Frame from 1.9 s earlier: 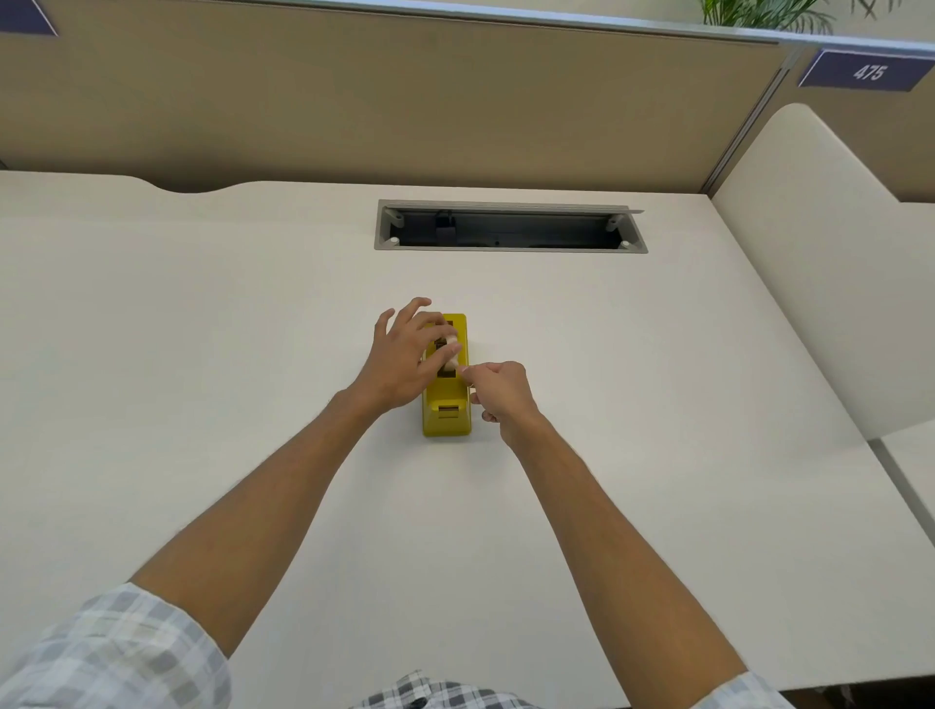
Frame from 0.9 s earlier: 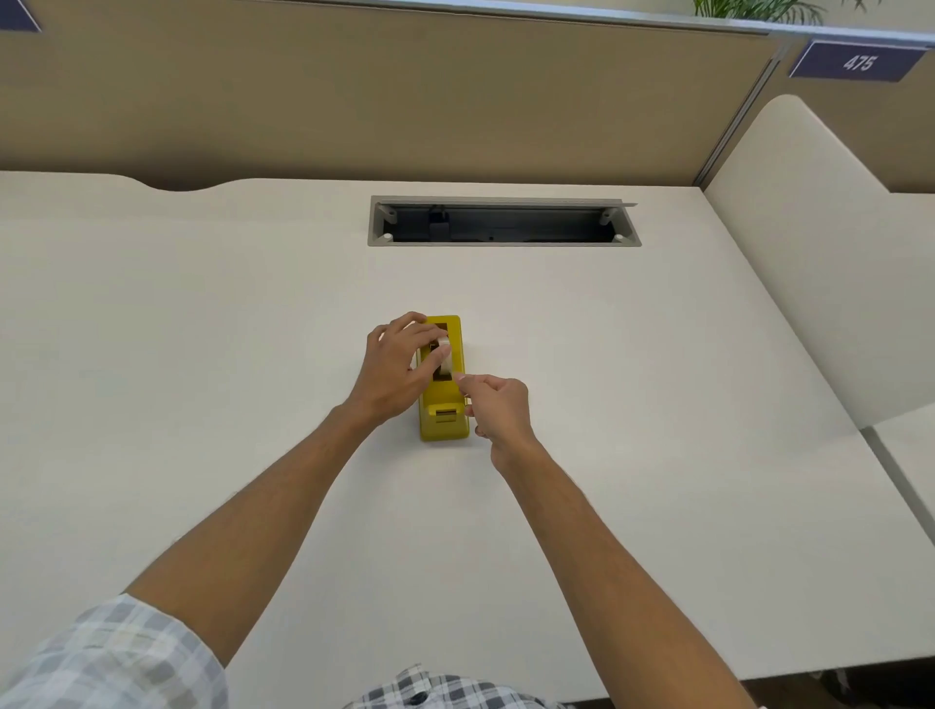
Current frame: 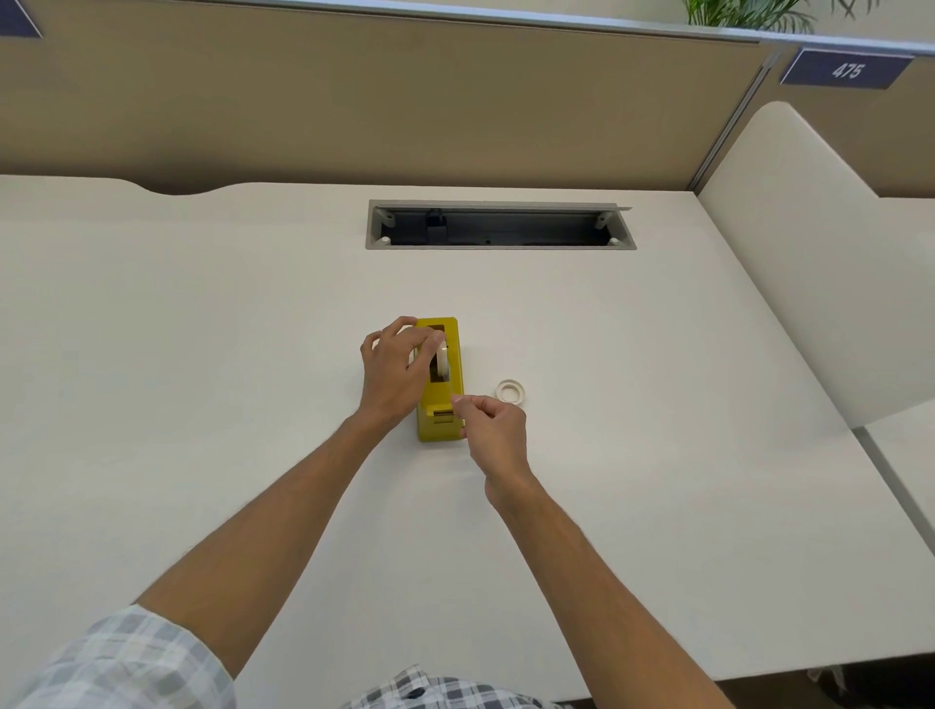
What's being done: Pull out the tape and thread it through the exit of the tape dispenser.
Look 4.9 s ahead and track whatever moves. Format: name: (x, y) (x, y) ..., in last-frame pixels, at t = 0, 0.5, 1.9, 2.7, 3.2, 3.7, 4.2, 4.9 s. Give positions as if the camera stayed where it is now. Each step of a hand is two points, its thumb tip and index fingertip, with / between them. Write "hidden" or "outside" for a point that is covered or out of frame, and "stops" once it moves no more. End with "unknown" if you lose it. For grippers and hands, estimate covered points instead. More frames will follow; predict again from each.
left hand: (436, 334)/(445, 341) (443, 353)/(443, 336) (443, 368)/(441, 334) (442, 370)/(442, 335) (448, 365)/(444, 339) (446, 371)/(442, 339) (446, 376)/(442, 338) (446, 365)/(440, 327)
right hand: (456, 395)/(450, 401) (457, 394)/(449, 398) (452, 378)/(448, 380) (454, 376)/(450, 375) (454, 368)/(446, 365) (454, 339)/(466, 326) (450, 315)/(466, 300) (451, 308)/(461, 292)

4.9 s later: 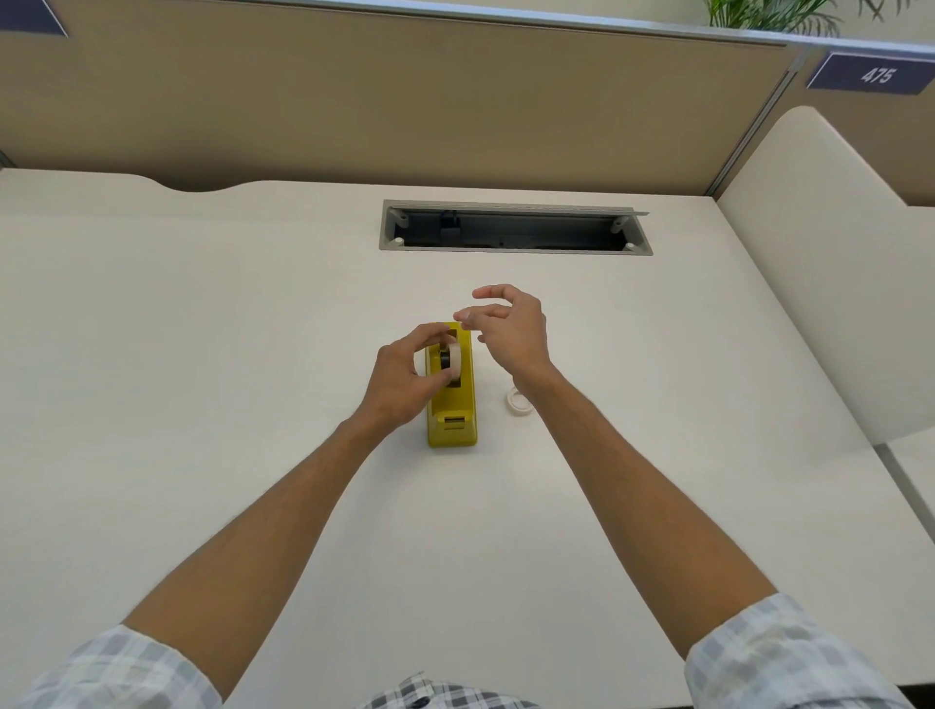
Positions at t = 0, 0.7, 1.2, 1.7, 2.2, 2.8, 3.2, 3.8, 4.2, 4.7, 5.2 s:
right hand: (465, 312)/(475, 296) (461, 315)/(469, 299) (457, 319)/(467, 302) (454, 327)/(464, 311) (453, 328)/(463, 310) (455, 330)/(462, 315) (458, 335)/(466, 318) (456, 336)/(466, 317) (452, 338)/(466, 316) (453, 335)/(464, 318) (449, 331)/(460, 320)

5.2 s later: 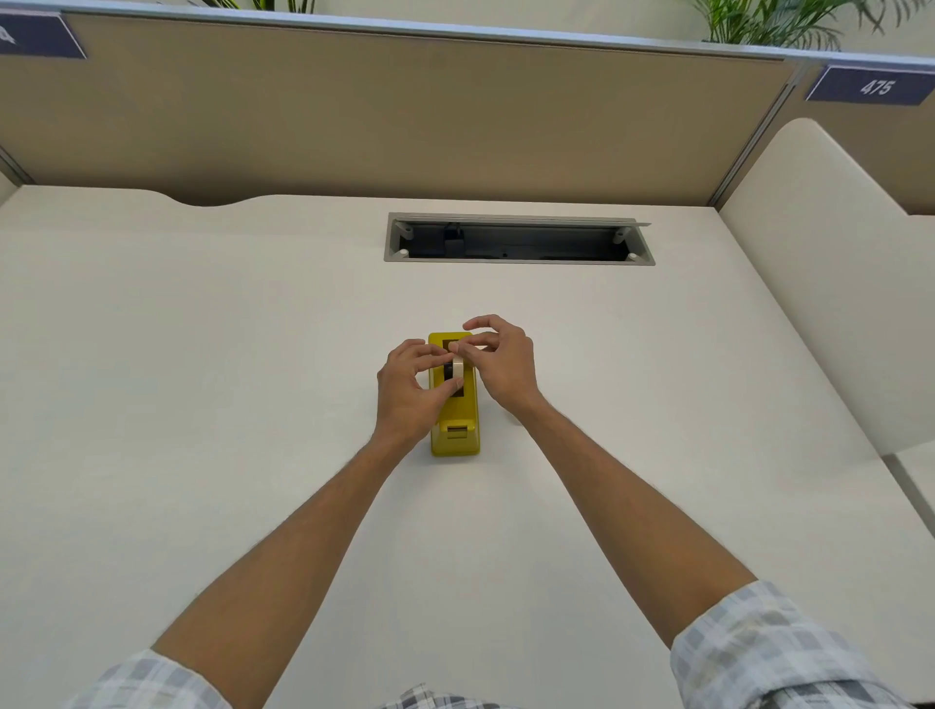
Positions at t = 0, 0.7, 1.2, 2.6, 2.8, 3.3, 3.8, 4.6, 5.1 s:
clear tape roll on black spindle: (457, 371) (457, 369) (454, 365) (453, 346) (452, 346) (452, 355) stops
left hand: (462, 376)/(451, 353) (464, 377)/(451, 346) (455, 369)/(448, 346) (460, 350)/(458, 337) (456, 349)/(460, 333) (451, 360)/(460, 346) (454, 364)/(459, 339) (445, 351)/(458, 329) (434, 383)/(438, 333)
right hand: (453, 341)/(464, 330) (454, 338)/(458, 347) (443, 386)/(450, 352) (453, 364)/(457, 332) (450, 368)/(456, 333) (459, 360)/(456, 335) (461, 362)/(459, 340) (456, 346)/(465, 352) (448, 361)/(460, 365)

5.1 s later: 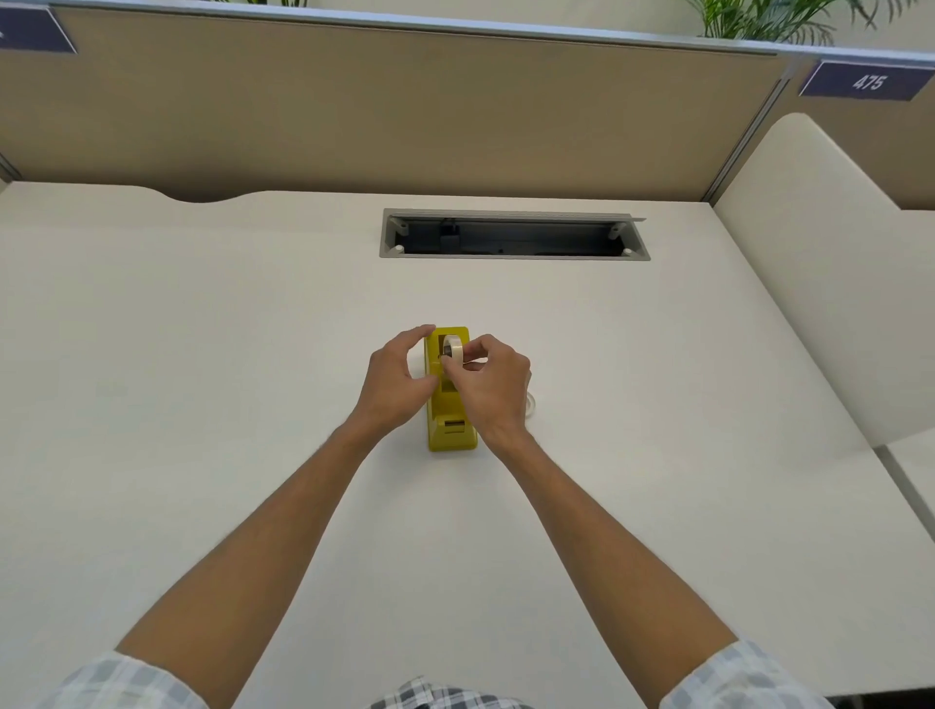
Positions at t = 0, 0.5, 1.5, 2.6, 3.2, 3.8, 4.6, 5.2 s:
left hand: (430, 378)/(433, 329) (430, 386)/(437, 341) (436, 382)/(440, 347) (444, 371)/(447, 339) (455, 376)/(451, 344) stops
right hand: (444, 356)/(456, 360) (444, 353)/(453, 355) (442, 355)/(454, 373) (447, 362)/(446, 341) (451, 352)/(449, 349) (454, 347)/(451, 353) (449, 346)/(448, 348) (449, 343)/(449, 343)

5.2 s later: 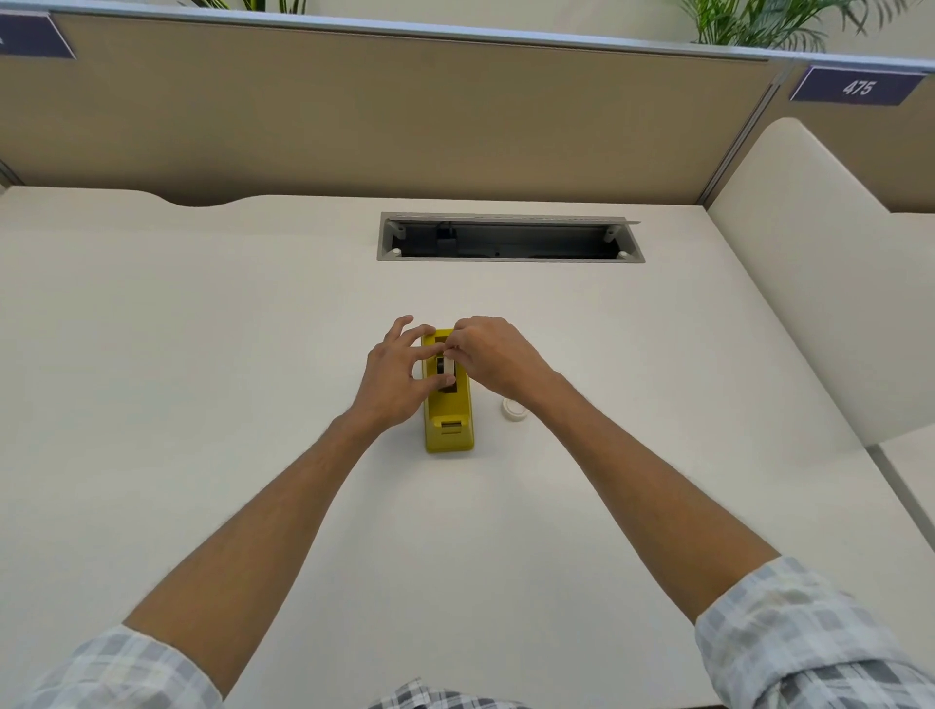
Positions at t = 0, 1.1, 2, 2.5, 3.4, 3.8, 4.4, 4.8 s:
left hand: (451, 371)/(446, 341) (454, 371)/(448, 340) (450, 375)/(451, 343) (450, 377)/(452, 346) (452, 377)/(443, 334) (453, 378)/(444, 345) (431, 383)/(439, 344) (435, 384)/(431, 346)
right hand: (446, 345)/(446, 345) (446, 360)/(446, 353) (443, 343)/(451, 350) (450, 357)/(444, 349) (455, 344)/(457, 349) (459, 367)/(459, 374) (460, 392)/(462, 403) (460, 404)/(461, 414)

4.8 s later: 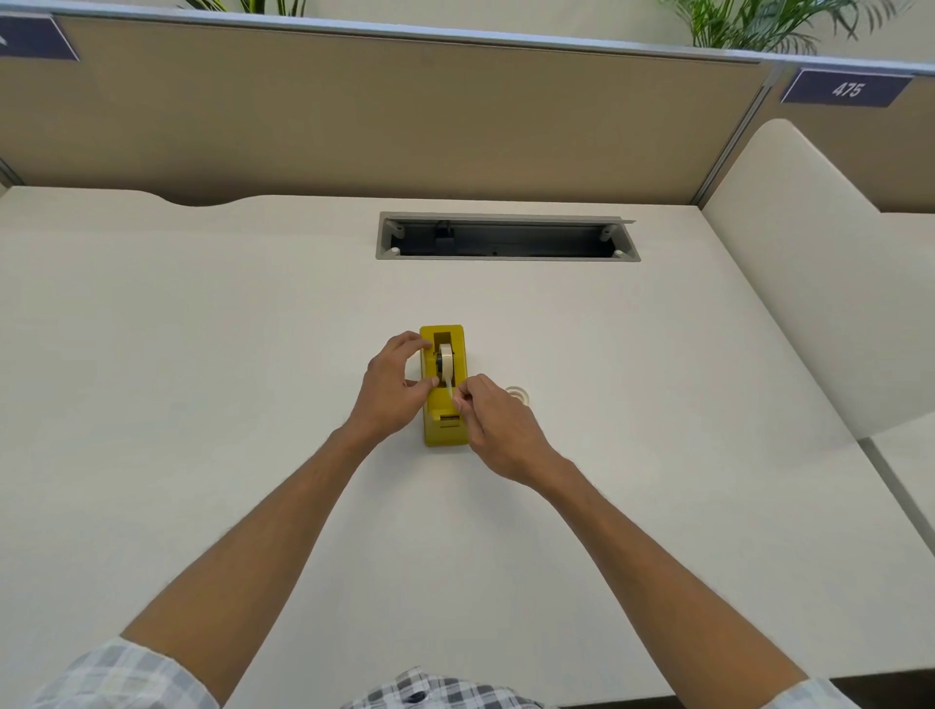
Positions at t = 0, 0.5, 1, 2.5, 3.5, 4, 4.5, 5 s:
left hand: (434, 379)/(429, 342) (437, 379)/(429, 365) (431, 378)/(430, 381) (442, 390)/(445, 411) (449, 389)/(445, 394) (443, 401)/(451, 410) (450, 416)/(452, 420) (447, 429)/(450, 431)
right hand: (458, 398)/(459, 408) (460, 417)/(461, 426) (457, 429)/(460, 439) (460, 454)/(463, 464) (441, 429)/(450, 399) (442, 424)/(453, 400) (464, 417)/(459, 418) (458, 416)/(453, 423)

